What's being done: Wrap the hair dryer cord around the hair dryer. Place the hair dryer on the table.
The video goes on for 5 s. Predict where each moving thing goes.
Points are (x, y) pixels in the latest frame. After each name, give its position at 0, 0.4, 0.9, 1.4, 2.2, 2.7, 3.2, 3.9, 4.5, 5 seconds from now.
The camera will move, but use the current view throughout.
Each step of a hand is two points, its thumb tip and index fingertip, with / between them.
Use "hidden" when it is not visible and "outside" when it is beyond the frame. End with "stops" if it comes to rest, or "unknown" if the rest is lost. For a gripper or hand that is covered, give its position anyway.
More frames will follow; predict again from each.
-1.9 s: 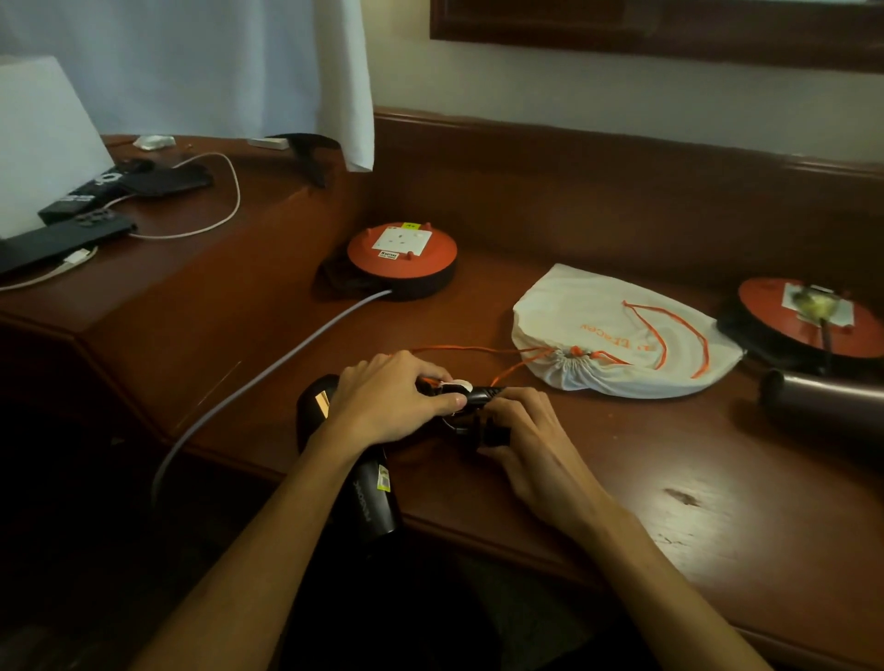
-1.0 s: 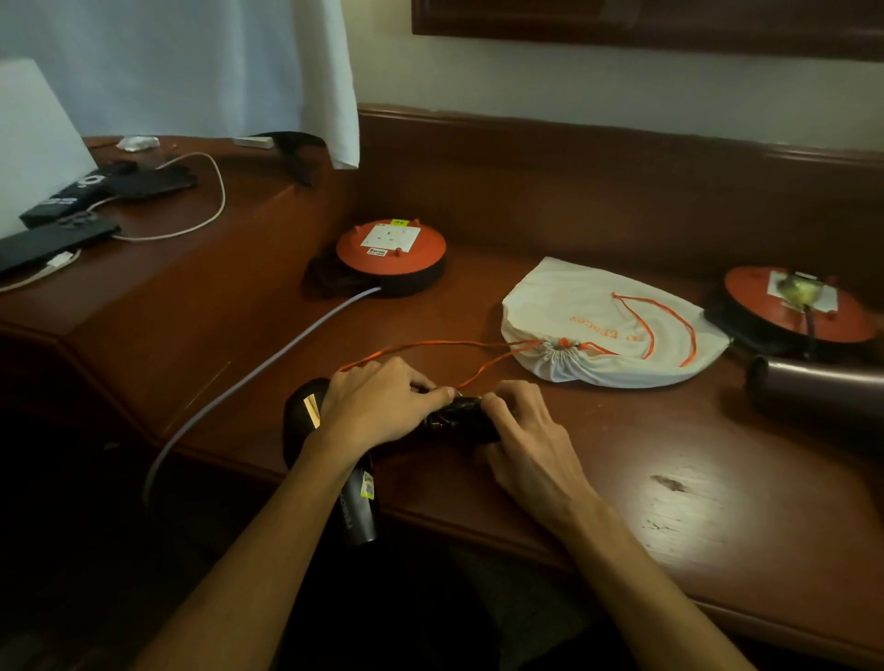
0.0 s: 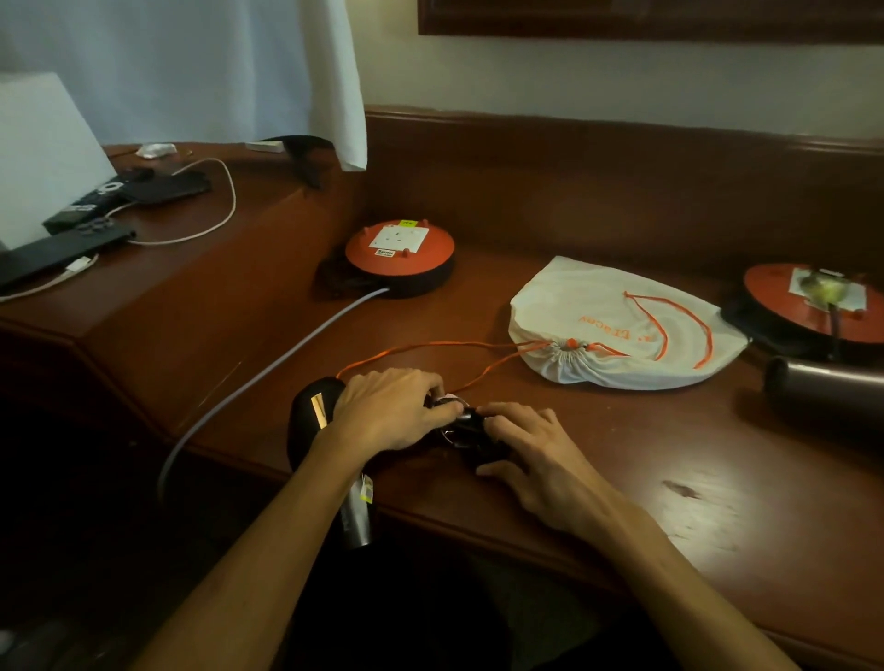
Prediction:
black hair dryer: (354, 430) (350, 423) (352, 418) (369, 412) (397, 371) (423, 353) (423, 349) (431, 347) (425, 337) (424, 318)
white drawstring bag with orange cord: (622, 327) (622, 327) (622, 327) (622, 327) (622, 327) (655, 326) (660, 337) stops
left hand: (467, 402)/(437, 405) (469, 407)/(449, 404) (478, 406)/(449, 409) (467, 370)/(455, 374) (371, 353)/(343, 319) (410, 341)/(393, 296) (418, 332)/(393, 285) (449, 384)/(430, 331) (414, 410)/(400, 365) (399, 381)/(389, 338)
right hand: (482, 466)/(479, 435) (476, 471)/(481, 444) (471, 462)/(481, 439) (479, 457)/(484, 402) (452, 365)/(452, 345) (560, 364)/(565, 361) (535, 356)/(544, 341) (679, 328)/(698, 340) (431, 337)/(442, 297) (429, 314)/(444, 280)

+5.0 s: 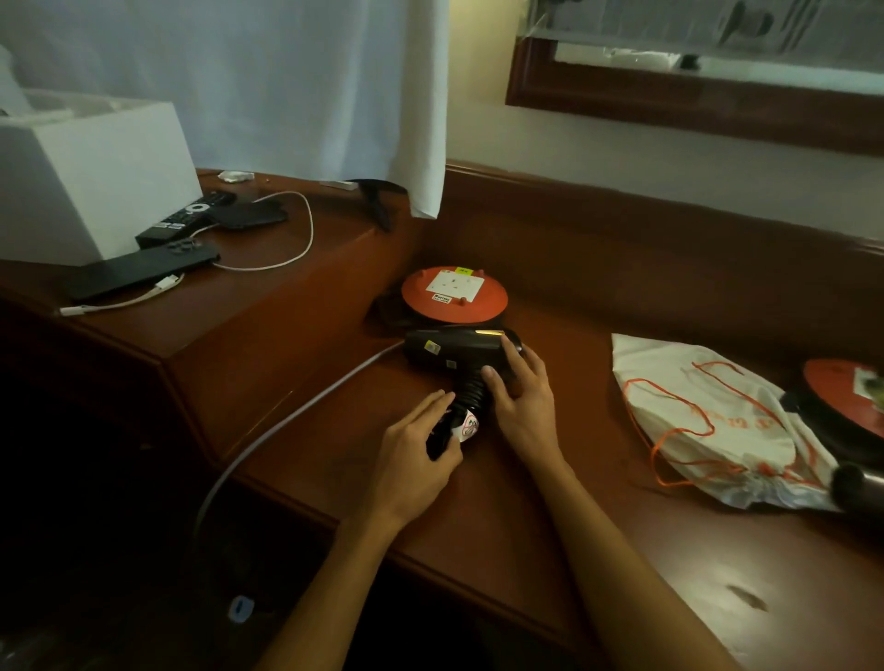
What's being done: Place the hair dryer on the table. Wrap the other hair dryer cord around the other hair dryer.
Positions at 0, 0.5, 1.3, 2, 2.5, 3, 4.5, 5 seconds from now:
white drawstring bag with orange cord: (716, 421) (716, 421) (721, 421) (646, 377) (642, 371) stops
metallic purple hair dryer: (862, 491) (862, 491) (862, 491) (862, 491) (862, 491) (862, 491) (862, 491) outside
left hand: (455, 435)/(448, 389) (461, 446)/(444, 400) (735, 501)/(691, 451) (628, 393)/(614, 360) outside outside (798, 428)/(764, 398) outside/(872, 473)
right hand: (489, 369)/(506, 337) (537, 419)/(541, 398) (751, 516)/(746, 478) (685, 405)/(693, 412) outside outside (805, 406)/(830, 398) outside

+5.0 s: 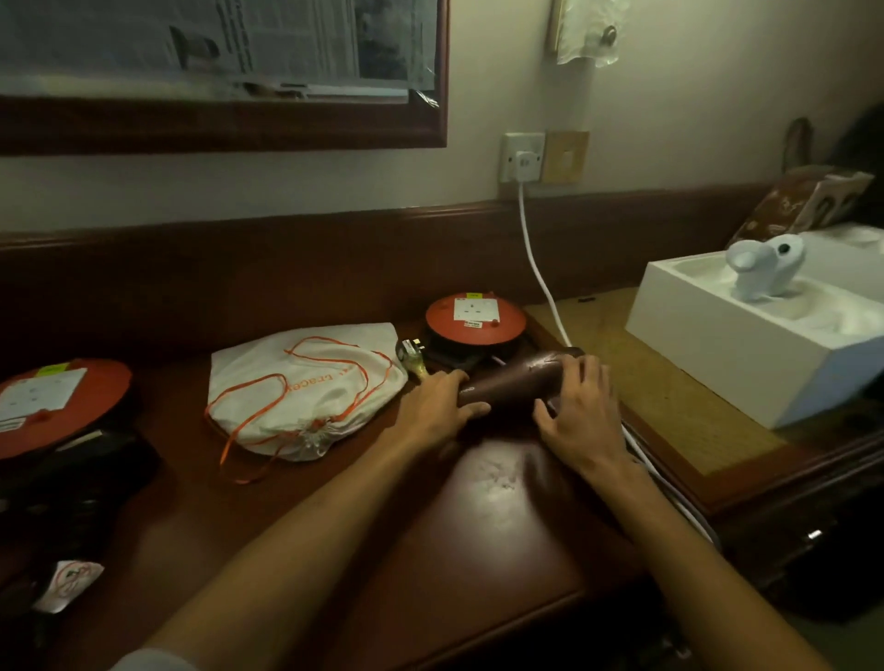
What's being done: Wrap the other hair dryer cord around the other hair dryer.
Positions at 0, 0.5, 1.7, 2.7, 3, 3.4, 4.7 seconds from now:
metallic purple hair dryer: (532, 382) (503, 385) (295, 500) (322, 510) (294, 518) (289, 527) (267, 554)
left hand: (488, 406)/(467, 379) (470, 438)/(459, 360) (312, 491)/(289, 426) (337, 508)/(323, 427) (315, 510)/(292, 470) (310, 528)/(299, 479) (295, 572)/(299, 496)
right hand: (537, 406)/(564, 366) (548, 441)/(548, 416) (349, 552)/(336, 501) (364, 526)/(369, 529) (368, 600)/(359, 611) (440, 587)/(430, 592) (345, 589)/(383, 623)

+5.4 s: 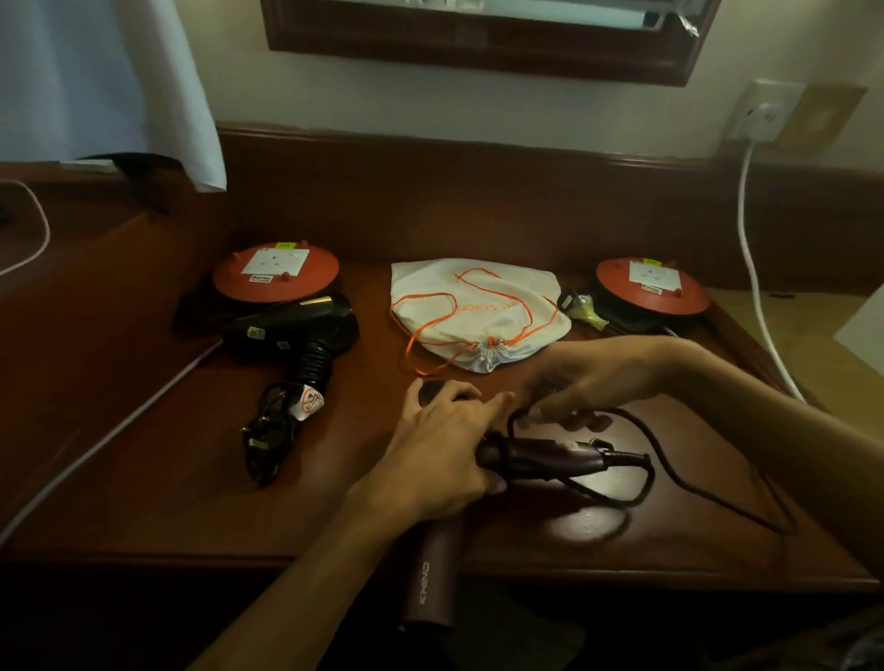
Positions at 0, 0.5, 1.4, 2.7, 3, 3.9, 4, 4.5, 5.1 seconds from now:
metallic purple hair dryer: (463, 466) (448, 442) (443, 458) (458, 475) (455, 469) (418, 435) (418, 437) (423, 460) (444, 468)
left hand: (508, 480)/(519, 393) (497, 453)/(504, 389) (495, 480)/(514, 413) (501, 495)/(514, 441) (497, 482)/(515, 406) (468, 447)/(462, 375) (470, 449)/(462, 381) (477, 483)/(485, 413) (489, 493)/(525, 420)
right hand: (529, 415)/(524, 424) (523, 455)/(507, 460) (520, 445)/(527, 454) (589, 436)/(590, 452) (532, 463)/(505, 472) (494, 452)/(472, 407) (488, 459)/(467, 436) (512, 454)/(501, 447) (519, 441)/(517, 458)

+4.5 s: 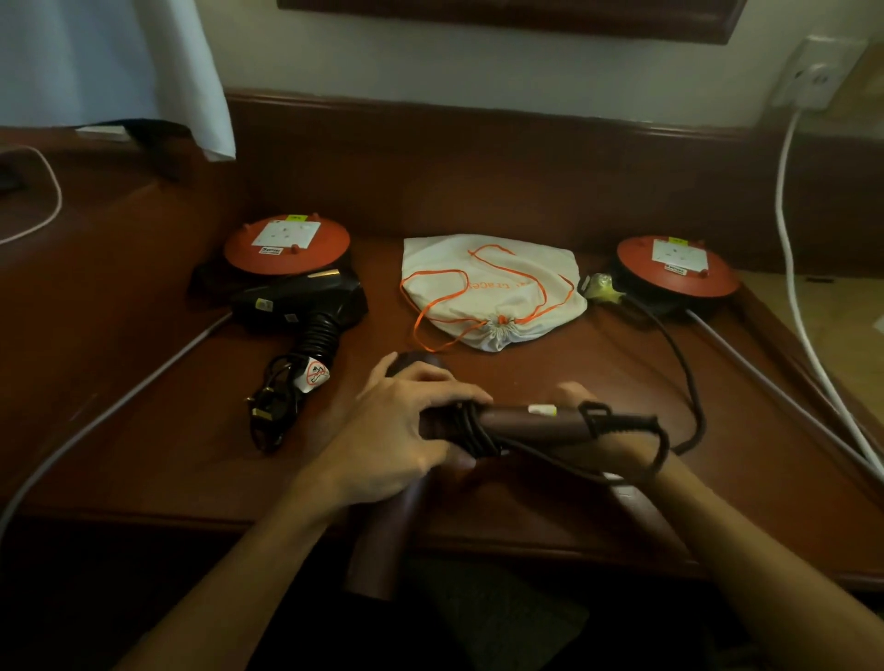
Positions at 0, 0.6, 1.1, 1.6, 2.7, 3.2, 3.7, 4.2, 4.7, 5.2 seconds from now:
metallic purple hair dryer: (425, 436) (445, 444) (416, 398) (408, 410) (406, 414) (398, 415) (389, 425) (386, 415) (388, 413) (378, 415)
left hand: (477, 461)/(489, 390) (490, 471)/(531, 399) (465, 405)/(470, 345) (499, 411)/(481, 372) (470, 398)/(482, 363) (489, 404)/(476, 367) (466, 430)/(471, 385) (458, 411)/(456, 357) (469, 378)/(464, 357) (469, 378)/(436, 355)
right hand: (517, 433)/(507, 426) (522, 420)/(520, 438) (540, 463)/(503, 439) (544, 446)/(509, 422) (496, 449)/(465, 430) (509, 481)/(478, 434) (516, 434)/(504, 443) (477, 365)/(462, 353) (471, 380)/(462, 354) (485, 430)/(452, 410)

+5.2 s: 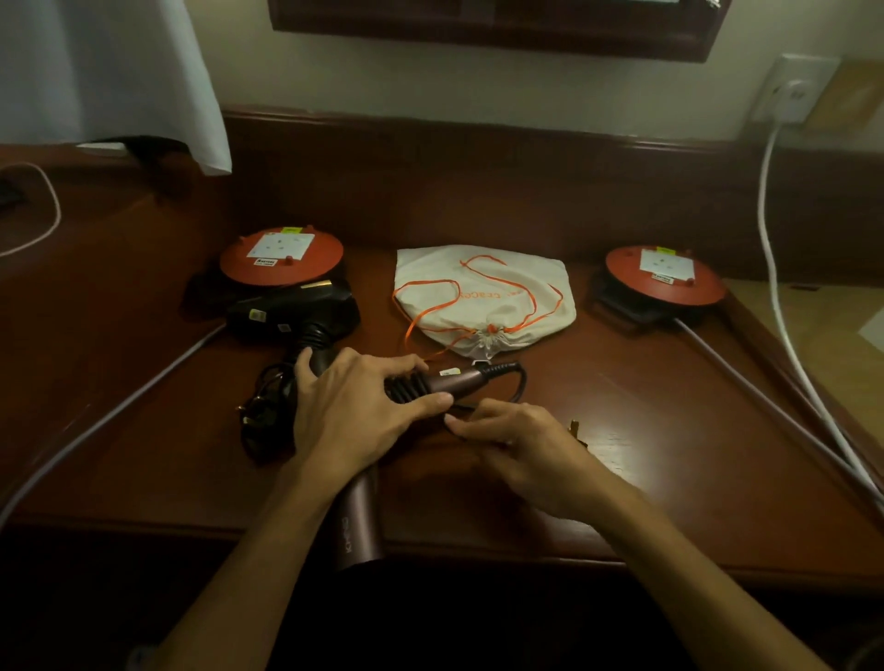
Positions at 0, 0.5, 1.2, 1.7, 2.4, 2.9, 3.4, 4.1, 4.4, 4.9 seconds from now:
metallic purple hair dryer: (366, 422) (353, 425) (366, 440) (355, 424) (368, 435) (373, 426) (375, 432) (370, 426) (374, 418) (376, 411)
left hand: (455, 386)/(424, 364) (419, 384)/(407, 351) (477, 464)/(456, 415) (441, 408)/(416, 385) (488, 460)/(451, 365) (506, 415)/(486, 386) (491, 474)/(485, 405) (497, 448)/(499, 393) (498, 449)/(487, 413) (522, 435)/(509, 408)
right hand: (471, 437)/(439, 417) (472, 410)/(456, 398) (472, 426)/(471, 435) (460, 404)/(449, 382) (488, 362)/(462, 340) (478, 391)/(479, 372) (503, 471)/(524, 382) (515, 445)/(512, 384) (509, 428)/(501, 366) (510, 415)/(504, 365)

